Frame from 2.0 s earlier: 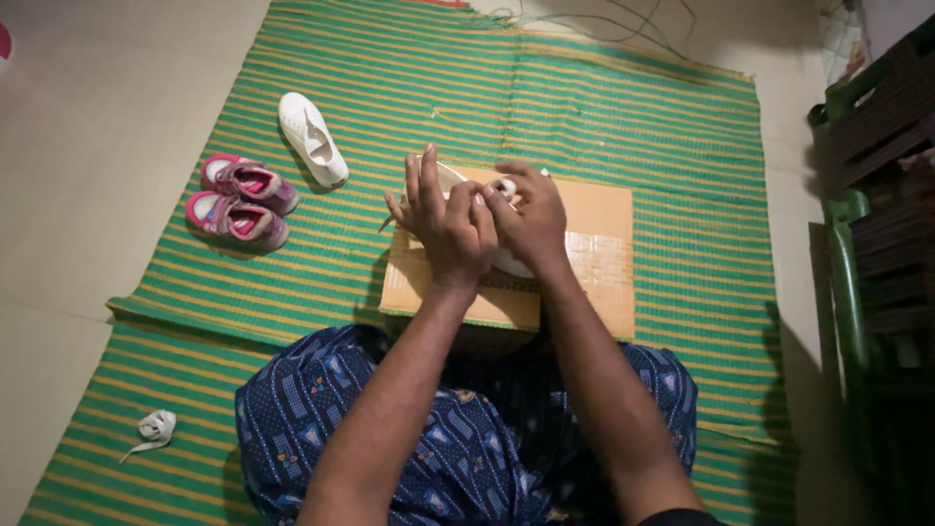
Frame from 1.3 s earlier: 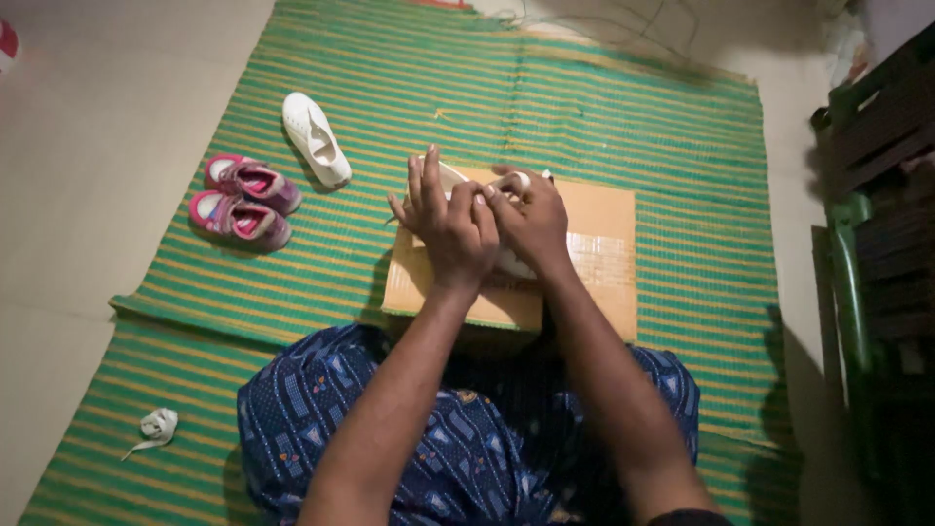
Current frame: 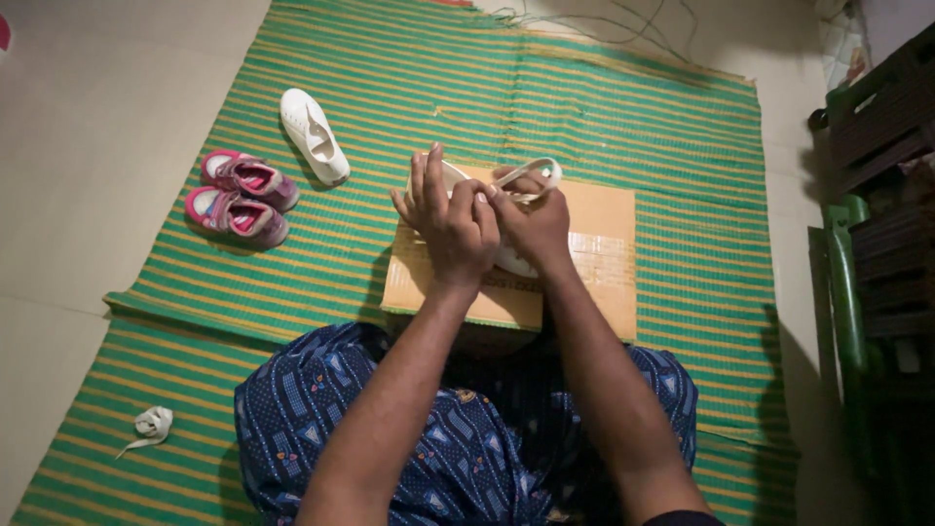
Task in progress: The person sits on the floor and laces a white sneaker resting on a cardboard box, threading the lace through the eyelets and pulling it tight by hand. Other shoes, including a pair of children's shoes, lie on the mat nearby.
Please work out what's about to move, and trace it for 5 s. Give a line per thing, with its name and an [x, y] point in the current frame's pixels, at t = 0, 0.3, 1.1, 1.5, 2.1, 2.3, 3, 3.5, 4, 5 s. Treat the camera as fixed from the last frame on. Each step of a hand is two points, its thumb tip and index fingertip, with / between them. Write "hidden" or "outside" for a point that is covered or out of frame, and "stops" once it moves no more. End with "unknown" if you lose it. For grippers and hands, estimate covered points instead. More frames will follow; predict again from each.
white laced sneaker: [495, 228] [494, 227] [500, 226] [495, 223] [484, 216] [478, 216] [474, 212] [478, 214] [494, 230] [488, 236]
white shoelace: [532, 172] [535, 174] [574, 182] [538, 211] [379, 148] [382, 169] [385, 177] [417, 182] [495, 230] [500, 243]
left hand: [481, 196]/[479, 189] [482, 198]/[481, 190] [481, 200]/[482, 189] [484, 198]/[487, 190] [127, 18]/[169, 18] [186, 68]/[228, 75] [286, 119]/[259, 108] [465, 204]/[467, 183] [469, 236]/[465, 219] [464, 229]/[460, 216]
right hand: [491, 192]/[499, 179] [501, 185]/[503, 179] [557, 162]/[547, 163] [529, 210]/[563, 152] [533, 184]/[537, 146] [509, 198]/[494, 174] [486, 209]/[474, 178] [491, 203]/[477, 184] [518, 220]/[497, 203] [513, 223]/[477, 204]

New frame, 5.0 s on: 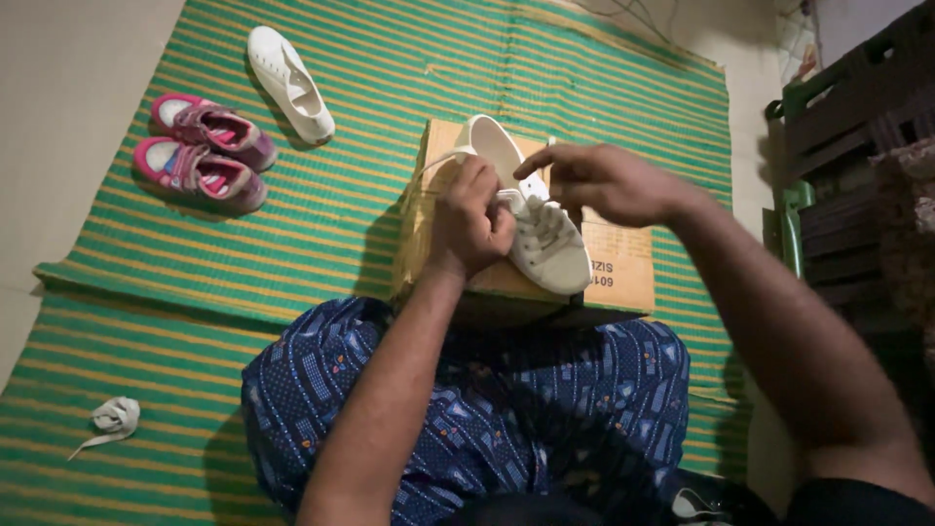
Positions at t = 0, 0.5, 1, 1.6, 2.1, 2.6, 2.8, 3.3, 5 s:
white laced sneaker: [526, 212] [540, 215] [543, 235] [540, 223] [594, 217] [596, 226] [587, 196] [576, 189] [518, 217]
white shoelace: [541, 219] [530, 150] [538, 189] [547, 234] [543, 183] [512, 199] [453, 180] [430, 195] [511, 85]
left hand: [500, 204]/[498, 190] [508, 214]/[504, 199] [520, 225]/[510, 218] [531, 221]/[528, 204] [536, 235]/[560, 129] [478, 212]/[472, 203] [364, 175]/[359, 203] [304, 199]/[303, 203] outside
right hand: [560, 200]/[520, 178] outside unknown

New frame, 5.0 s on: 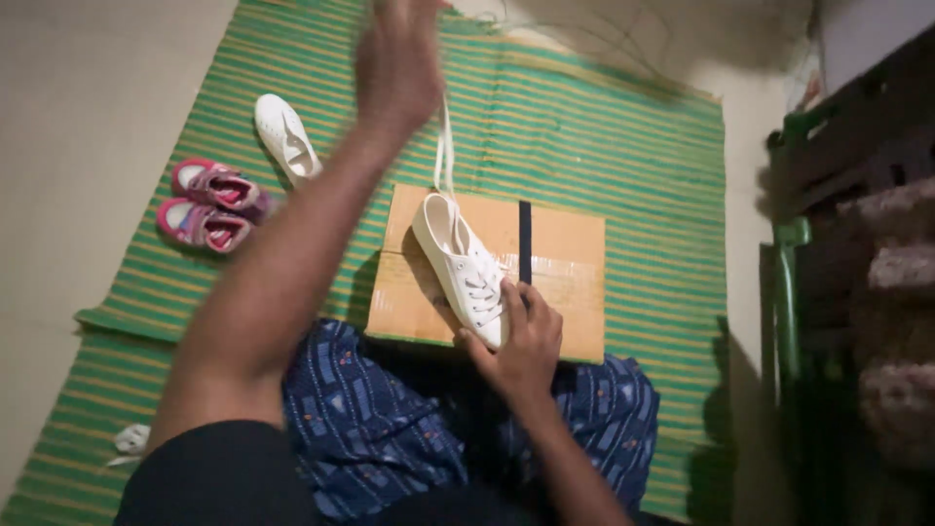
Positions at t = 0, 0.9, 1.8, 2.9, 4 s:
white shoelace: [444, 161] [454, 289] [466, 274] [463, 251] [465, 251]
left hand: [455, 67]/[445, 28] [430, 248]/[434, 257] [465, 250]/[463, 235] [471, 260]/[461, 250] [472, 264]/[465, 253]
right hand: [466, 330]/[508, 277] [481, 264]/[488, 254] [483, 265]/[478, 254] [477, 258]/[475, 245] [472, 263]/[469, 247]

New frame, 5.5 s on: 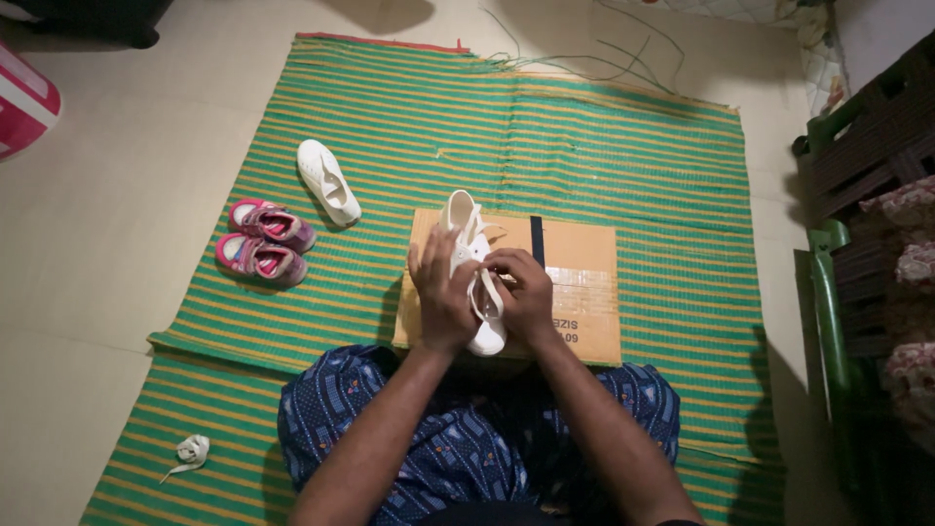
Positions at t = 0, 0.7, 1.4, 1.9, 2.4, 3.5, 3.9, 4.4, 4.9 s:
white shoelace: [489, 289] [495, 303] [505, 311] [541, 354] [502, 194] [472, 272] [474, 269] [474, 273] [480, 273]
left hand: [487, 277]/[479, 268] [484, 279]/[480, 272] [490, 279]/[479, 263] [466, 283]/[468, 244] [454, 274]/[465, 241] [458, 275]/[461, 263] [463, 273]/[465, 264] stops
right hand: [486, 271]/[484, 259] [483, 276]/[482, 261] [489, 274]/[491, 265] [540, 346]/[535, 338] [652, 203]/[648, 180] [477, 282]/[479, 272] [477, 282]/[481, 266] [482, 278]/[483, 268] [487, 286]/[484, 270]

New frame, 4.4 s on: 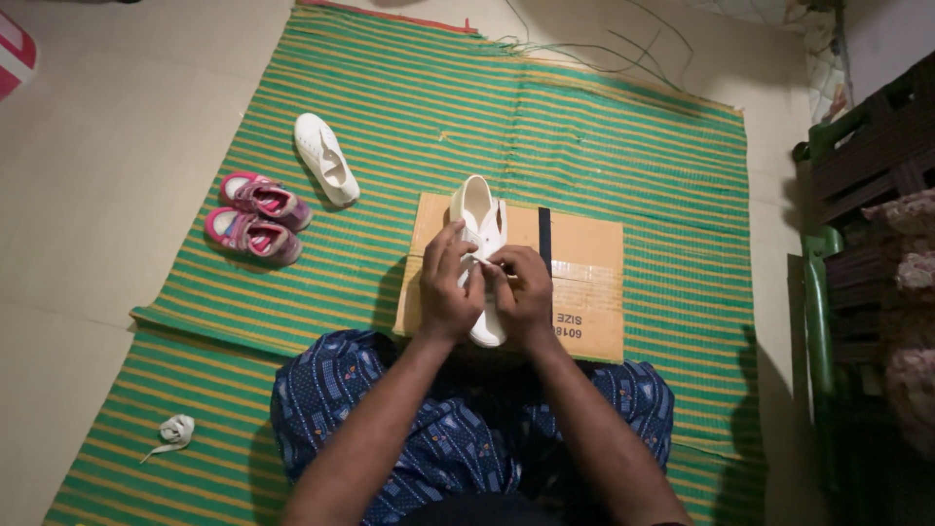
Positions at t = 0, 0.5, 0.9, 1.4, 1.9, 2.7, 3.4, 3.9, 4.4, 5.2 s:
white shoelace: [481, 262] [487, 262] [488, 263] [489, 267] [494, 286] [491, 304] [495, 305] [495, 310] [493, 315] [518, 301]
right hand: [489, 267]/[492, 257] [494, 275]/[492, 259] [493, 280]/[483, 263] [487, 281]/[487, 267] [489, 278]/[488, 268] [485, 281]/[487, 271] [483, 282]/[490, 269] [484, 280]/[492, 267] [483, 289]/[485, 278] [515, 260]/[513, 251]

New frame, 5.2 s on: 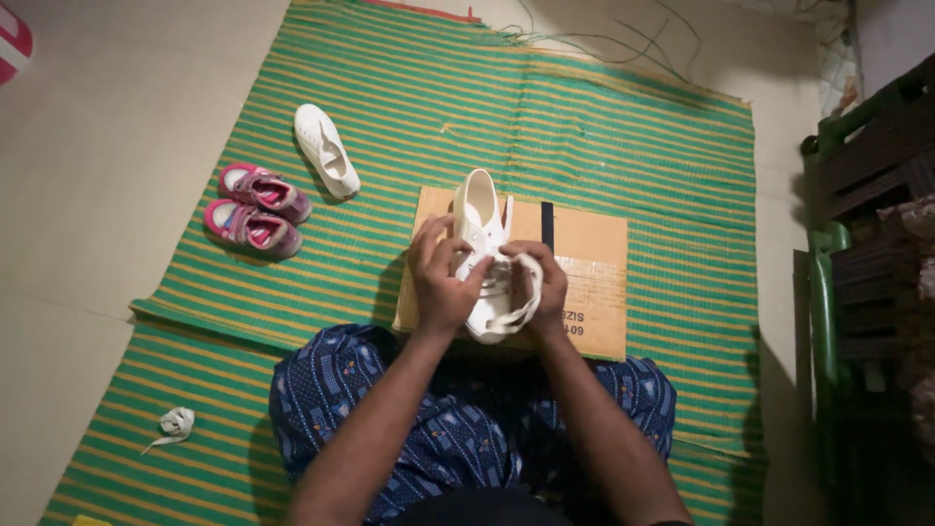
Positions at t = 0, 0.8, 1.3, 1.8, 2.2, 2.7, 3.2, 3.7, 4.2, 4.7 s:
white laced sneaker: [484, 256] [508, 273] [516, 282] [521, 285] [513, 284] [519, 280] [526, 295] [523, 303] [523, 294] [472, 265]
white shoelace: [520, 295] [565, 326] [615, 382] [568, 284] [524, 300] [542, 307] [644, 211] [555, 360] [565, 336] [552, 248]
left hand: [489, 263]/[470, 251] [483, 260]/[492, 246] [492, 286]/[500, 273] [488, 297]/[494, 287] [486, 282]/[491, 271] [506, 301]/[506, 275] [510, 319]/[518, 277] [513, 309]/[514, 286] [511, 331]/[528, 281] [483, 260]/[486, 245]
right hand: [517, 254]/[515, 244] [563, 327]/[547, 329] [784, 502]/[758, 482] [663, 295]/[670, 276] [521, 322]/[526, 300] [595, 316]/[584, 314] [820, 184]/[833, 168] [524, 328]/[524, 270] [566, 315]/[555, 265] [627, 248]/[610, 259]

